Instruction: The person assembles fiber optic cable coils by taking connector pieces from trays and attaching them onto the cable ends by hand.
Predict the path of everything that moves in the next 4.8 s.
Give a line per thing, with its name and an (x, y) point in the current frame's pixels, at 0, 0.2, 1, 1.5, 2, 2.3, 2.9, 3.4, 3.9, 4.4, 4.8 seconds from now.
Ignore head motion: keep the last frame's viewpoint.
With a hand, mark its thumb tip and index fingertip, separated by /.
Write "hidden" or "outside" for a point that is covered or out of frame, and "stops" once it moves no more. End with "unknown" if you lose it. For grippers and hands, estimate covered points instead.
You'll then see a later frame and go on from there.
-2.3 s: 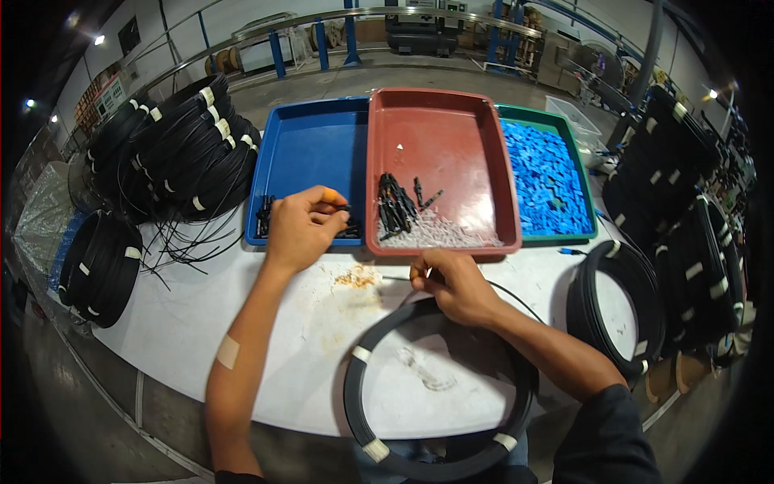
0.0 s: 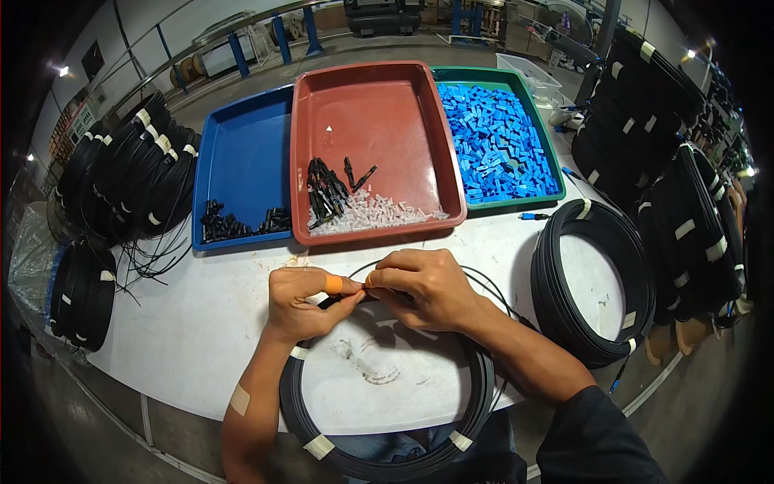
black cable coil with tape bands: (387, 387) (385, 379) (377, 369) (386, 379) stops
long black connector body: hidden hidden (335, 188) (366, 238) (368, 241) (374, 252) (366, 254) (360, 255) (354, 261) (362, 261) (366, 263)
left hand: (356, 295)/(352, 286) (331, 257)/(329, 243) (328, 204)/(330, 191) (364, 249)/(374, 229) (367, 262)/(373, 247) (364, 264)/(374, 240) (363, 266)/(374, 253) (364, 264)/(368, 248) (360, 271)/(355, 256) (359, 268)/(346, 240) (363, 271)/(356, 254)
right hand: (381, 295)/(373, 285) (382, 289)/(378, 279) (393, 295)/(386, 281) (386, 278)/(384, 267) (385, 277)/(379, 265) (385, 277)/(381, 264) (386, 270)/(385, 262) (401, 256)/(395, 248) (400, 259)/(393, 250) (398, 262)/(393, 252) (391, 272)/(391, 261)

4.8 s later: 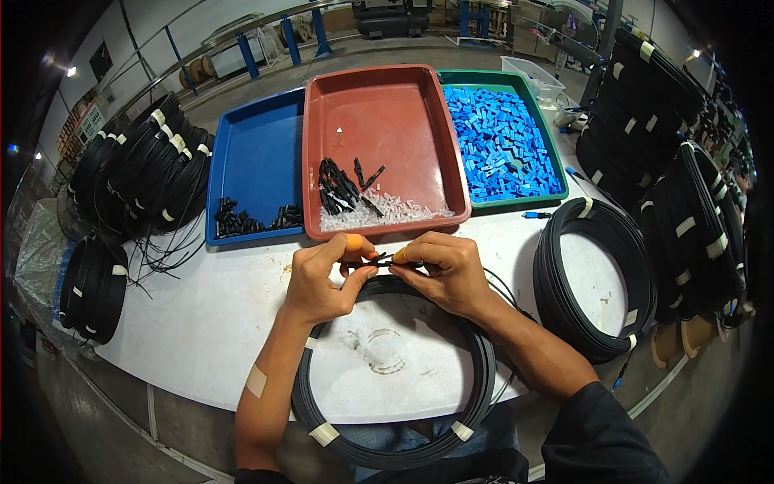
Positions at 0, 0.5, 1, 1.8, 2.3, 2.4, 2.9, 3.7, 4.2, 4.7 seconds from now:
long black connector body: (374, 261) (377, 266) (374, 272) (377, 281) (376, 281) (377, 282) (378, 283) (376, 276) (376, 278) (380, 272)
left hand: (371, 268)/(365, 252) (380, 272)/(376, 258) (380, 277)/(379, 263) (385, 287)/(384, 274) (383, 289)/(383, 276) (383, 289)/(382, 277) (383, 292)/(380, 282) (385, 283)/(381, 269) (381, 284)/(379, 273) (377, 277)/(373, 267)
right hand: (398, 270)/(398, 260) (394, 270)/(398, 260) (393, 277)/(395, 267) (400, 279)/(400, 280) (397, 283)/(398, 284) (396, 284)/(397, 285) (396, 283)/(398, 285) (395, 275)/(401, 274) (394, 279)/(398, 277) (400, 280)/(398, 260)

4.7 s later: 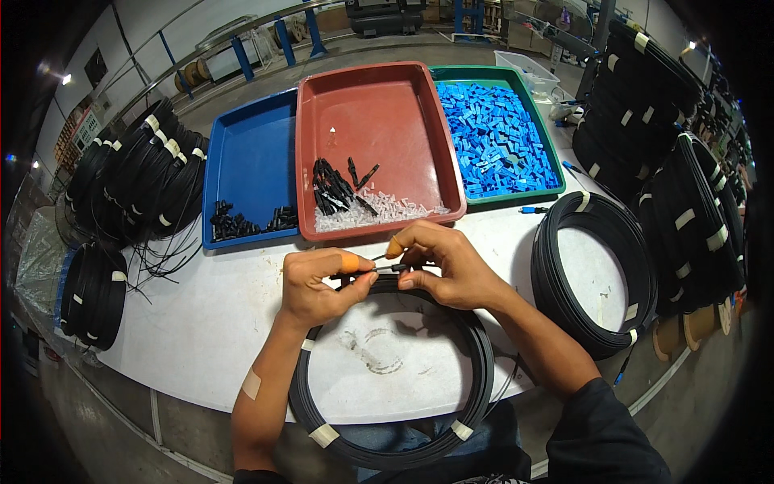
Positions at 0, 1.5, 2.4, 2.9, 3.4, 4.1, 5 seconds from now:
black cable coil with tape bands: (392, 373) (394, 377) (393, 378) (394, 374) (392, 373) (392, 371) (391, 353)
long black connector body: (375, 271) (391, 277) (388, 280) (385, 265) (375, 266) (381, 266) (384, 282)
left hand: (371, 277)/(368, 267) (383, 285)/(378, 277) (378, 287)/(378, 281) (374, 280)/(374, 258) (364, 271)/(362, 246) (355, 265)/(349, 225) (373, 206)/(375, 200)

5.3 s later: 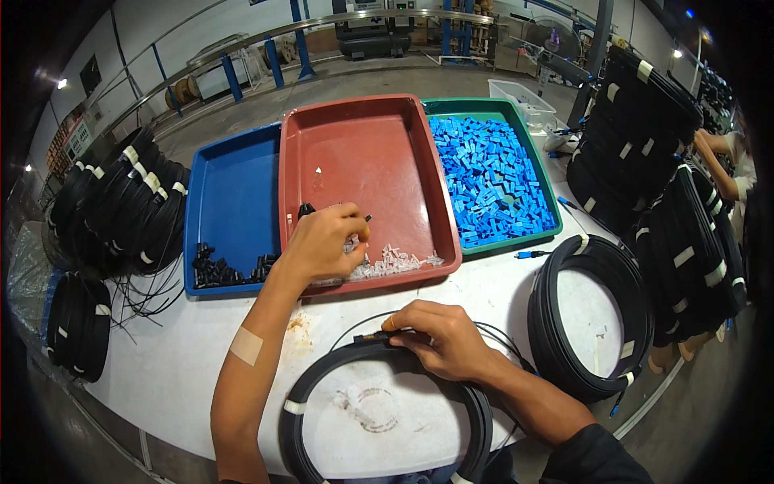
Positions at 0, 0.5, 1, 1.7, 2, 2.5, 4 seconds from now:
black cable coil with tape bands: (386, 421) (385, 425) (386, 430) (387, 431) (389, 427) (395, 405) (387, 430)
long black connector body: (373, 338) (375, 326) (384, 307) (383, 317) (376, 328) (368, 342) (380, 324)
small clear plastic cap: hidden hidden (350, 273) (360, 313) (355, 267) hidden (359, 328)
left hand: (359, 247)/(359, 240) (360, 234)/(359, 226) (345, 281)/(342, 272) (351, 315)/(349, 306) (344, 271)/(350, 265) (422, 262)/(431, 254) (352, 335)/(347, 306)
right hand: (395, 343)/(389, 328) (393, 332)/(386, 319) (404, 314)/(400, 301) (405, 325)/(397, 314) (397, 336)/(389, 322) (402, 352)/(389, 335) (401, 330)/(395, 319)

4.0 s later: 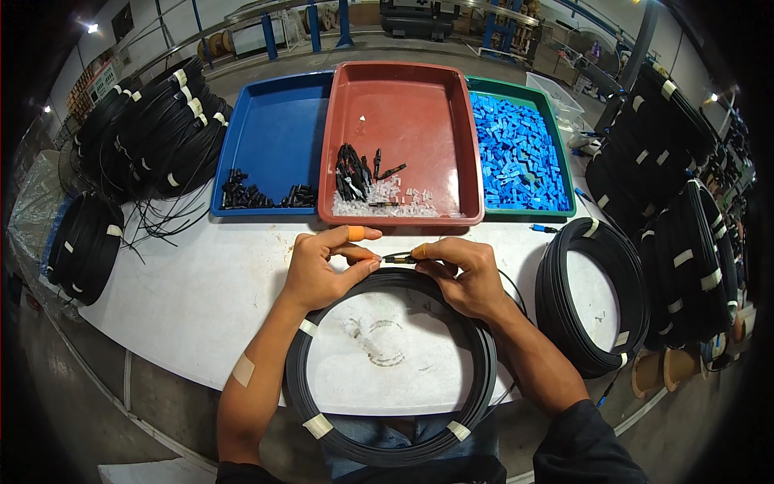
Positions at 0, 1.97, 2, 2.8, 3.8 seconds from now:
black cable coil with tape bands: (391, 367) (394, 369) (395, 368) (396, 368) (398, 336)
long black connector body: (402, 258) (395, 278) (396, 277) (395, 274) (372, 268)
small clear plastic cap: (381, 259) (382, 285) (382, 284) (381, 278) (360, 268)
left hand: (373, 265)/(374, 236) (384, 300)/(379, 250) (384, 299)/(379, 249) (389, 294)/(379, 247) (497, 179)/(504, 171)
right hand: (420, 268)/(417, 255) (408, 279)/(407, 267) (409, 278)/(408, 266) (411, 278)/(407, 264) (385, 277)/(381, 267)

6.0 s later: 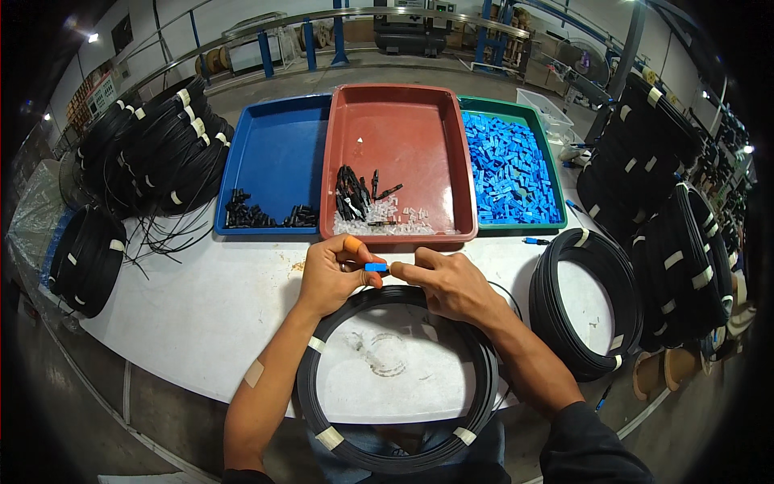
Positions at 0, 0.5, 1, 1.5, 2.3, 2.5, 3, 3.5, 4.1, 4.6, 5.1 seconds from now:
long black connector body: (393, 269) (389, 268) (392, 271) (404, 268) (398, 276) (398, 275) (400, 274) (403, 283) (404, 279) (403, 277) (404, 285)
blue connector housing: (376, 267) (372, 263) (376, 266) (387, 270) (382, 283) (383, 281) (390, 282) (397, 283) (397, 281) (398, 279) (398, 286)
left hand: (382, 271)/(369, 258) (381, 271)/(364, 257) (386, 276)/(371, 261) (387, 285)/(381, 262) (390, 286)/(385, 269) (392, 285)/(389, 269) (391, 284)/(386, 274) (389, 290)/(389, 286) (389, 289)/(389, 281) (391, 290)/(388, 287) (390, 292)/(390, 289)
right hand: (424, 294)/(393, 268) (421, 286)/(397, 269) (418, 278)/(405, 267) (413, 271)/(421, 262) (420, 275)/(420, 272) (416, 276)/(416, 273) (409, 278)/(412, 268) (405, 288)/(407, 276) stops

